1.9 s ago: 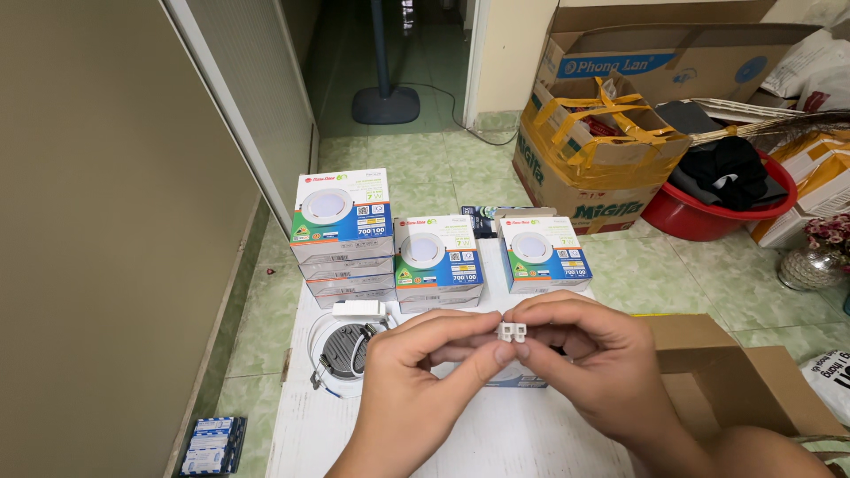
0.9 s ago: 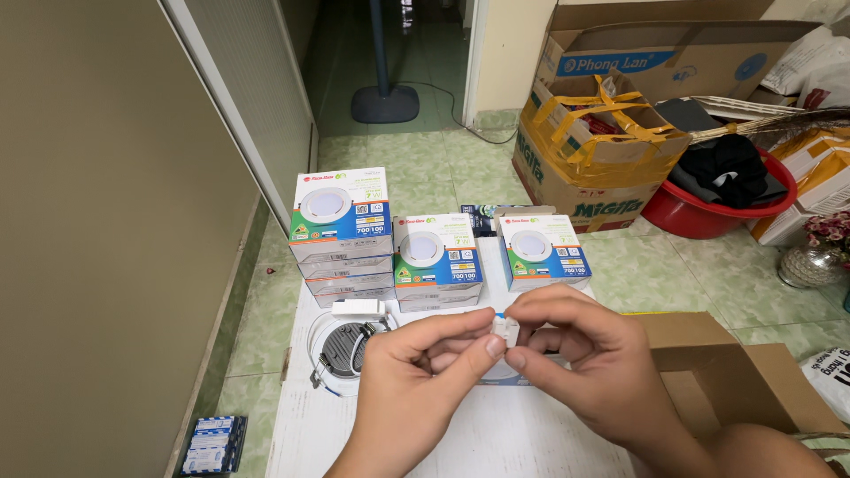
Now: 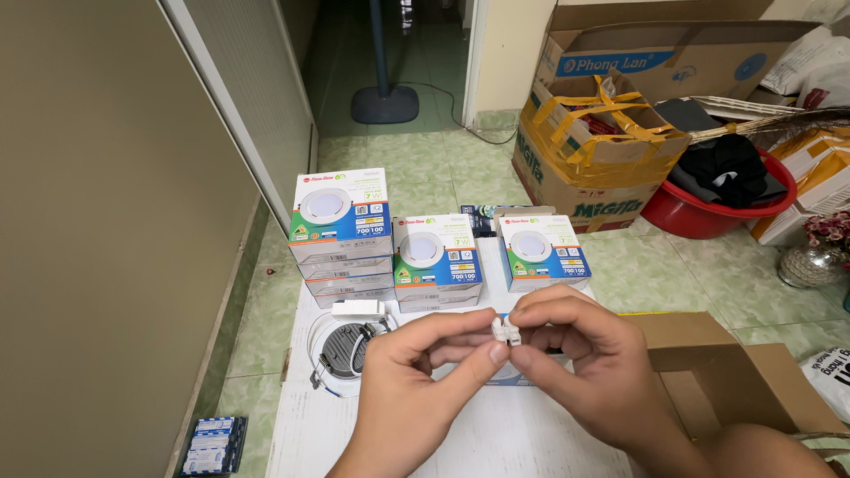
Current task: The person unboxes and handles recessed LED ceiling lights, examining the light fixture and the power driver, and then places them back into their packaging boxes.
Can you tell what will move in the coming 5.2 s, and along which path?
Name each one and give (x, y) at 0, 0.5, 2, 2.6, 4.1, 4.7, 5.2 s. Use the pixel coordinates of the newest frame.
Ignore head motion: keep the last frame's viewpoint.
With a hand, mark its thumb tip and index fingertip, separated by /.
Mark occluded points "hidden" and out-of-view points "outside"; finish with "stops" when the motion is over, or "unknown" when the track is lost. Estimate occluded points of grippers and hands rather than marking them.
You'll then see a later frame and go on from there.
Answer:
small white wire connector: (506, 331) (509, 333) (507, 337) (504, 339) (505, 344) (521, 325) (501, 354)
LED downlight product box: (507, 374) (507, 374) (507, 374) (507, 374) (507, 374) (507, 374) (495, 347)
left hand: (501, 352)/(493, 317) (506, 357)/(499, 316) (497, 349)/(498, 322) (492, 349)/(488, 322) (489, 347)/(490, 340) (482, 330)/(478, 324) (467, 315)/(476, 313)
right hand: (514, 354)/(513, 325) (519, 353)/(509, 319) (506, 355)/(506, 319) (499, 359)/(505, 327) (497, 364)/(504, 331) (516, 347)/(519, 312) (509, 371)/(497, 341)

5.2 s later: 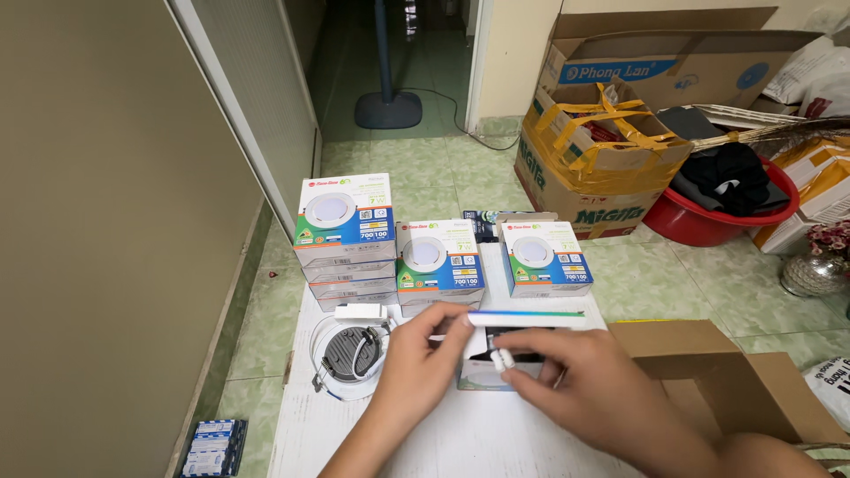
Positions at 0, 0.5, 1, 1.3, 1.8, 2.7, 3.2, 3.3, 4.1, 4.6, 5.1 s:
LED downlight product box: (497, 353) (500, 349) (516, 347) (516, 348) (513, 347) (513, 339) (442, 248) (442, 244) stops
round white LED downlight: (353, 355) (353, 355) (353, 355) (353, 355) (353, 355) (353, 355) (348, 348) (355, 351) (374, 347) (449, 390) (503, 383)
left hand: (468, 321)/(477, 319) (463, 316)/(471, 323) (474, 337)/(474, 303) (500, 365)/(497, 337) (490, 362)/(496, 347) (472, 351)/(457, 303) (379, 371)/(353, 336) (363, 375)/(341, 348) (387, 373)/(366, 330) (457, 373)/(444, 367) (484, 372)/(502, 375)
right hand: (511, 378)/(498, 347) (498, 359)/(500, 325) (554, 340)/(581, 315) (568, 321)/(559, 287) (554, 343)/(541, 328) (538, 359)/(535, 318) (469, 230)/(469, 250) (469, 226)/(466, 242) (498, 351)/(496, 335) (481, 425)/(482, 358) (495, 421)/(517, 329)

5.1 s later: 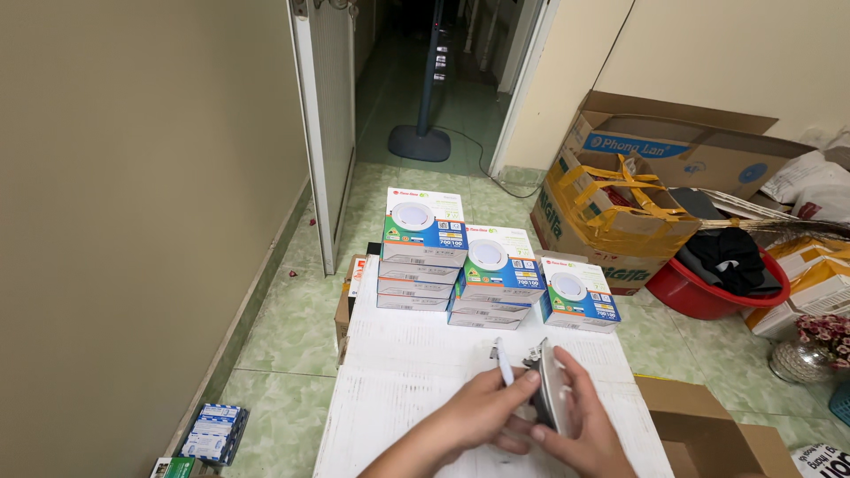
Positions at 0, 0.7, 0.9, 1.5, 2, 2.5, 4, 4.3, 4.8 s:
round white LED downlight: (550, 390) (579, 386) (566, 379) (569, 316) (581, 310) (591, 310) (592, 319) (592, 315) (584, 315)
white LED power driver: hidden hidden hidden hidden hidden hidden (519, 369) (528, 372) (525, 390)
left hand: (537, 376)/(547, 385) (540, 374)/(543, 350) (535, 369)/(529, 334) (533, 318)/(528, 266) (536, 302)/(539, 267) (546, 318)/(533, 273) (547, 327)/(539, 280) (547, 325)/(542, 281) (528, 319)/(519, 313)
right hand: (532, 429)/(555, 350) (568, 442)/(577, 323) (561, 434)/(550, 323) (594, 343)/(582, 301) (597, 350)/(588, 344) (621, 334)/(604, 299) (625, 353)/(610, 305) (642, 333)/(609, 301) (663, 321)/(591, 307)

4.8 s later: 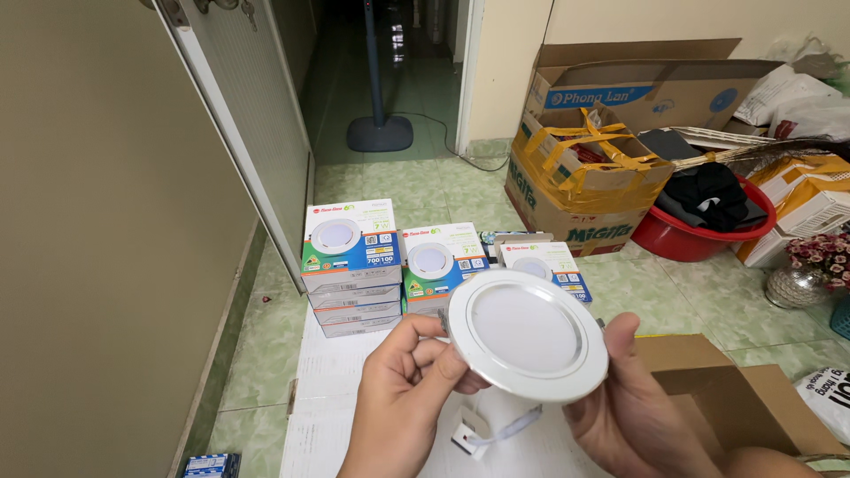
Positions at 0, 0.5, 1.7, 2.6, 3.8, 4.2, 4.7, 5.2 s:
round white LED downlight: (527, 335) (522, 332) (523, 340) (527, 338) (505, 349) (493, 364) (516, 335) (519, 346)
left hand: (463, 351)/(456, 343) (434, 343)/(457, 318) (541, 435)/(474, 314) (521, 419)/(465, 308) (468, 366)/(465, 306) (473, 363)/(479, 320) (476, 376)/(464, 312) (489, 394)/(461, 310)
right hand: (624, 317)/(546, 309) (616, 320)/(545, 296) (552, 342)/(516, 307) (572, 349)/(538, 310) (528, 421)/(552, 328) (497, 442)/(543, 349) (563, 346)/(516, 343) (554, 361)/(547, 348)

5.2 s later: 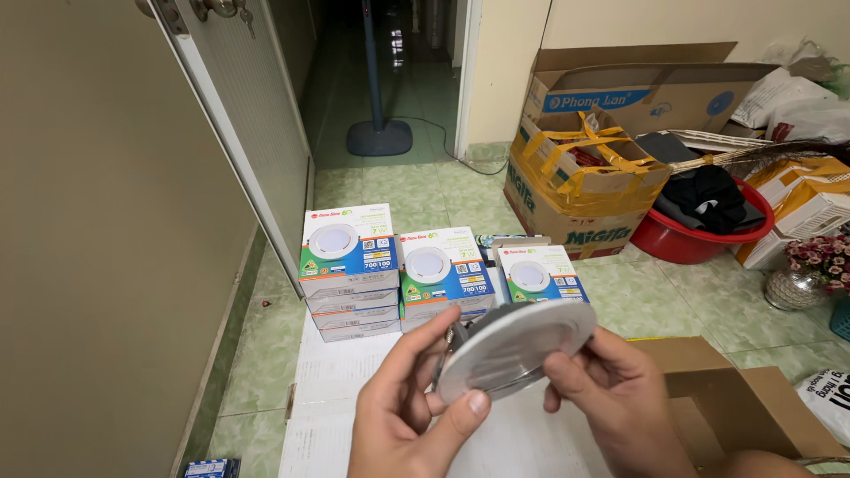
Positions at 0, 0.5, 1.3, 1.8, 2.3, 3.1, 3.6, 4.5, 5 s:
round white LED downlight: (515, 349) (519, 398) (538, 352) (531, 326) (535, 308) (511, 336) (516, 341) (506, 353) (514, 374)
white LED power driver: hidden hidden (460, 279) (377, 359) (524, 445) (525, 455) (516, 459) (498, 468) (557, 477)
left hand: (484, 397)/(457, 313) (470, 388)/(476, 364) (470, 363)/(485, 342) (461, 358)/(447, 302) unknown
right hand: (550, 364)/(544, 350) (662, 359)/(538, 326) (567, 396)/(581, 347) (551, 379)/(585, 346) (552, 366)/(595, 345) (544, 376)/(561, 324) (549, 393)/(590, 356) (543, 386)/(563, 344) (552, 343)/(523, 346)

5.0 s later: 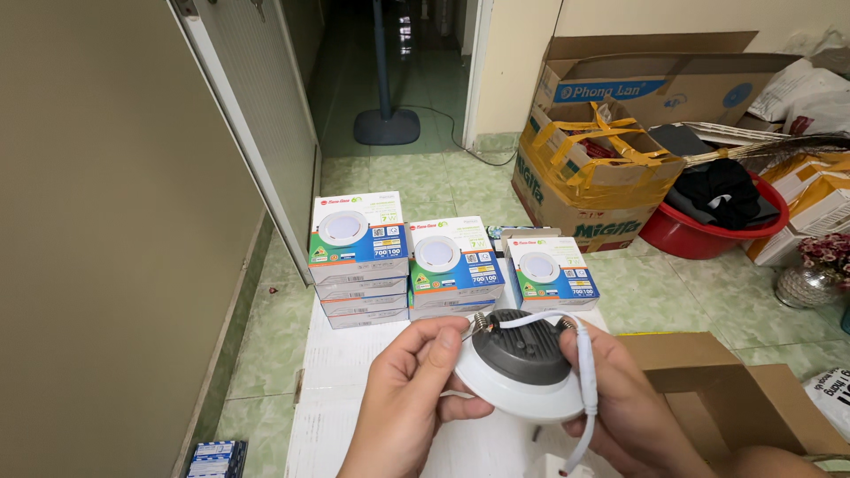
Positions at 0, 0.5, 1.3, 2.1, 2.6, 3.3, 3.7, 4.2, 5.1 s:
round white LED downlight: (523, 365) (515, 335) (510, 336) (523, 329) (530, 336) (529, 374) (553, 338) (524, 347) hidden
white LED power driver: (564, 469) (513, 440) (502, 444) (543, 432) (501, 452) (513, 456) (520, 458) (504, 425) (486, 386)
left hand: (453, 333)/(472, 329) (467, 345)/(451, 300) (502, 380)/(465, 319) (473, 355)/(456, 317) (473, 353)/(460, 317) (478, 383)/(484, 331) (483, 415)/(463, 302) (559, 455)/(568, 435) (472, 367)/(500, 331)
right hand: (562, 335)/(532, 337) (557, 349)/(570, 337) (556, 351)/(534, 288) (560, 363)/(574, 284) (553, 380)/(586, 293) (509, 429)/(571, 344) (588, 379)/(607, 320) (547, 359)/(563, 333) (520, 394)/(494, 377)

